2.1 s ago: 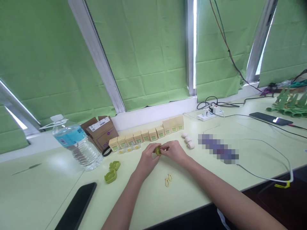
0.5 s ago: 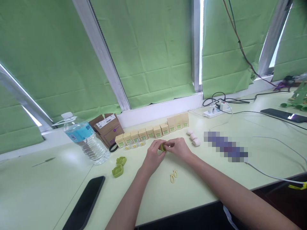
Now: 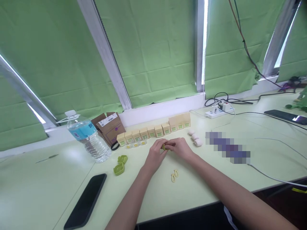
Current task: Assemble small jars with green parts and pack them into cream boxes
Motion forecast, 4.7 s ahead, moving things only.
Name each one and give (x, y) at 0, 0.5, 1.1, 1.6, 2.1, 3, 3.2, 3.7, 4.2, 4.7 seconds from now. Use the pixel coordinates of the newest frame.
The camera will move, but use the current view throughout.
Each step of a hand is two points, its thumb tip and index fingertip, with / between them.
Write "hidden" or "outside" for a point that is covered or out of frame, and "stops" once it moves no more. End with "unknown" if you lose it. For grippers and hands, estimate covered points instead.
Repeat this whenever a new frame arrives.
left hand: (166, 150)/(169, 142) (164, 147)/(164, 140) (164, 147)/(165, 141) (164, 147)/(166, 142) (164, 147)/(167, 142) (164, 148)/(166, 143) (164, 149)/(165, 145) (163, 148)/(165, 145) (160, 150)/(162, 141) (162, 149)/(161, 140)
right hand: (167, 147)/(165, 151) (165, 145)/(164, 138) (166, 147)/(166, 143) (168, 146)/(166, 145) (168, 148)/(166, 146) (168, 147)/(164, 146) (168, 148)/(164, 147) (168, 148)/(164, 146) (177, 134)/(176, 133) (189, 131)/(189, 129)

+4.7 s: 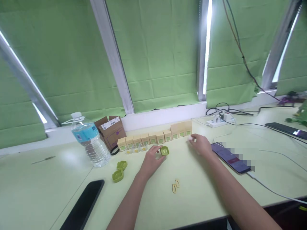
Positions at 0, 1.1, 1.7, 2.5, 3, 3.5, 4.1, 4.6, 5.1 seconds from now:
green plastic lid: (165, 151) (162, 151) (162, 152) (163, 151) (163, 151) (164, 150) (157, 152) (164, 155) (166, 150)
pale pink rounded insert: (191, 138) (168, 149) (167, 151) (167, 151) (166, 152) (167, 146) (162, 151) (169, 155) (171, 150)
small clear jar with yellow label: (143, 148) (143, 148) (143, 148) (143, 148) (143, 148) (143, 148) (143, 148) (148, 148) (153, 148)
left hand: (163, 156)/(163, 147) (163, 156)/(164, 147) (165, 158)/(165, 148) (163, 148)/(164, 149) (162, 148)/(163, 149) (168, 155)/(166, 146) (158, 157)/(161, 148) (146, 153)/(150, 146) (153, 154)/(157, 153)
right hand: (191, 139)/(191, 137) (166, 153)/(168, 148) (166, 154)/(165, 150) (166, 154)/(165, 153) (165, 155)/(161, 149) (167, 149)/(165, 145) (166, 158)/(163, 153) (167, 162)/(168, 156) (167, 158)/(168, 151)

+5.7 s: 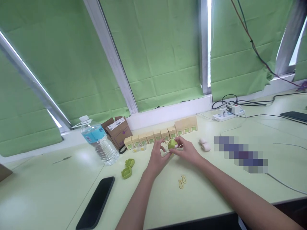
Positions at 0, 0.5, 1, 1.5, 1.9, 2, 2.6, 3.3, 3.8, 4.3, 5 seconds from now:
green plastic lid: (172, 145) (159, 144) (166, 146) (167, 149) (169, 146) (170, 145) (170, 148) (173, 147) (171, 150) stops
pale pink rounded insert: (176, 144) (161, 141) (169, 146) (170, 148) (171, 148) (171, 148) (172, 149) (169, 149) hidden hidden hidden
small clear jar with yellow label: (164, 151) (169, 151) (174, 149) (173, 148) (173, 147) (174, 147) (173, 149) (171, 149) (172, 151) (172, 152) (172, 153)
left hand: (170, 152)/(166, 139) (162, 146)/(161, 138) (167, 151)/(167, 142) (167, 154)/(167, 145) (168, 151)/(168, 142) (168, 150)/(167, 141) (173, 156)/(172, 144) (165, 155)/(171, 143) (169, 156)/(171, 147) (171, 156)/(172, 147) (165, 150)/(167, 148)
right hand: (170, 150)/(173, 143) (169, 156)/(170, 140) (172, 155)/(169, 142) (171, 151)/(169, 143) (172, 149)/(169, 142) (172, 149)/(169, 142) (170, 154)/(171, 145) (171, 155)/(174, 149) (171, 158)/(172, 148) (173, 154)/(172, 147) (186, 138)/(185, 135)

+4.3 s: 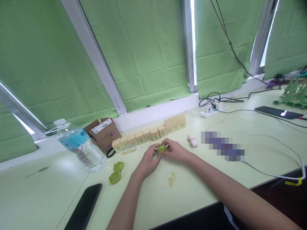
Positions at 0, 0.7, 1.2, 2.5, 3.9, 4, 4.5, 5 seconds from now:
green plastic lid: (118, 166) (118, 166) (118, 166) (127, 152) (148, 151) (149, 151) (153, 150) (157, 151)
pale pink rounded insert: (190, 138) hidden hidden (171, 149) (175, 148) (175, 148) hidden hidden
yellow loop strap: (174, 177) (174, 177) (174, 177) (174, 177) (172, 178) (173, 178) (161, 147) (161, 149)
left hand: (161, 156)/(162, 146) (154, 150)/(157, 148) (145, 150)/(149, 147) (132, 152)/(128, 149) (158, 154)/(153, 143) (157, 154)/(153, 143) (161, 155)/(156, 144) (161, 154)/(160, 142)
right hand: (163, 153)/(162, 146) (175, 136)/(174, 134) (189, 138)/(185, 134) (172, 152)/(168, 152) (174, 182)/(174, 176) (173, 181)/(172, 176) (161, 149)/(161, 149) (162, 151)/(158, 150)

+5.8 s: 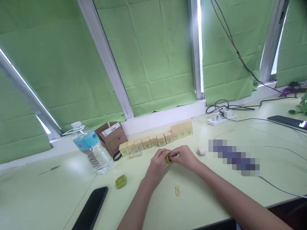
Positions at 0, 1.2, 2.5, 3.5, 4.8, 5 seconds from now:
green plastic lid: (168, 159) (166, 154) stops
left hand: (170, 161)/(173, 153) (168, 157)/(168, 149) stops
right hand: (171, 158)/(170, 162) (169, 154)/(166, 159) (169, 155)/(167, 157) (169, 152)/(167, 152) (168, 154)/(167, 150) (169, 153)/(168, 150)

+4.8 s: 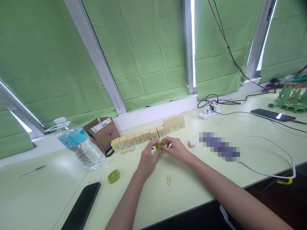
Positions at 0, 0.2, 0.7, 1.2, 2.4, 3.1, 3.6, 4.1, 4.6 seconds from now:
right hand: (161, 147)/(159, 144) (162, 147)/(160, 144) (163, 147)/(162, 146) (164, 148)/(164, 147) (163, 146)/(160, 145) (163, 147)/(161, 145) (163, 146)/(161, 145) (162, 146)/(161, 146) (171, 140)/(170, 139)

